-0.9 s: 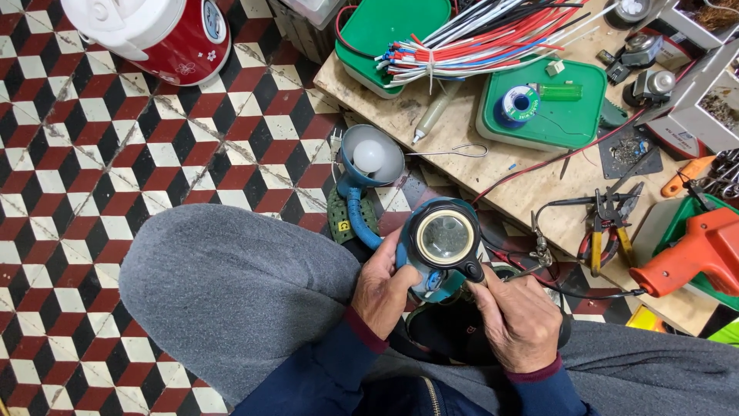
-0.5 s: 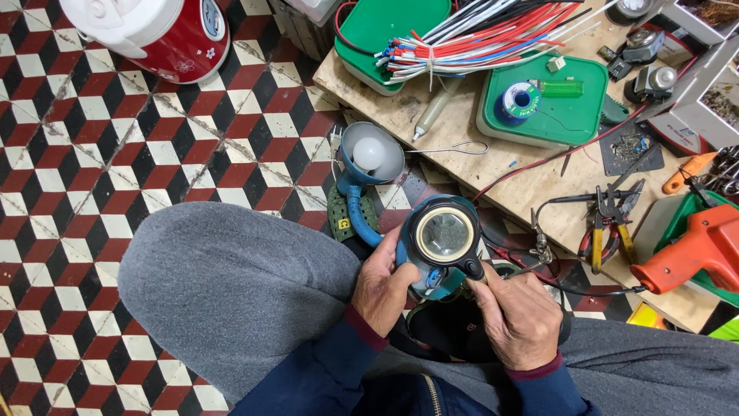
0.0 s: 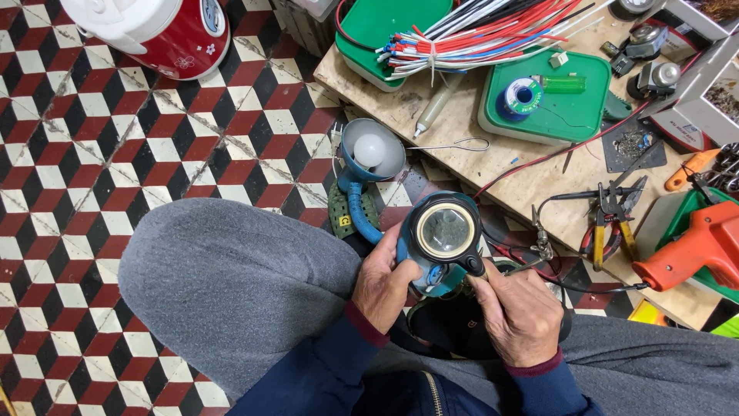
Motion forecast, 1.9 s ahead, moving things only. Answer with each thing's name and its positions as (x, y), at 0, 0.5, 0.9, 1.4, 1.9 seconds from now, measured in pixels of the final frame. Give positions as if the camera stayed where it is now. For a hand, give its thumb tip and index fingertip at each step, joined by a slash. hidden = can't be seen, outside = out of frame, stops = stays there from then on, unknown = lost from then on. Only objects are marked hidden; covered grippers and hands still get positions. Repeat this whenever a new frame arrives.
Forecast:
black magnifying glass: (448, 235) (449, 237) (456, 231) outside outside
left hand: (412, 271)/(417, 218) (414, 272)/(419, 219) (417, 266)/(422, 216) (431, 275)/(435, 224) (437, 267)/(435, 215)
right hand: (477, 277)/(482, 261) (476, 277)/(480, 263) (484, 276)/(489, 258) (728, 110)/(719, 121) outside

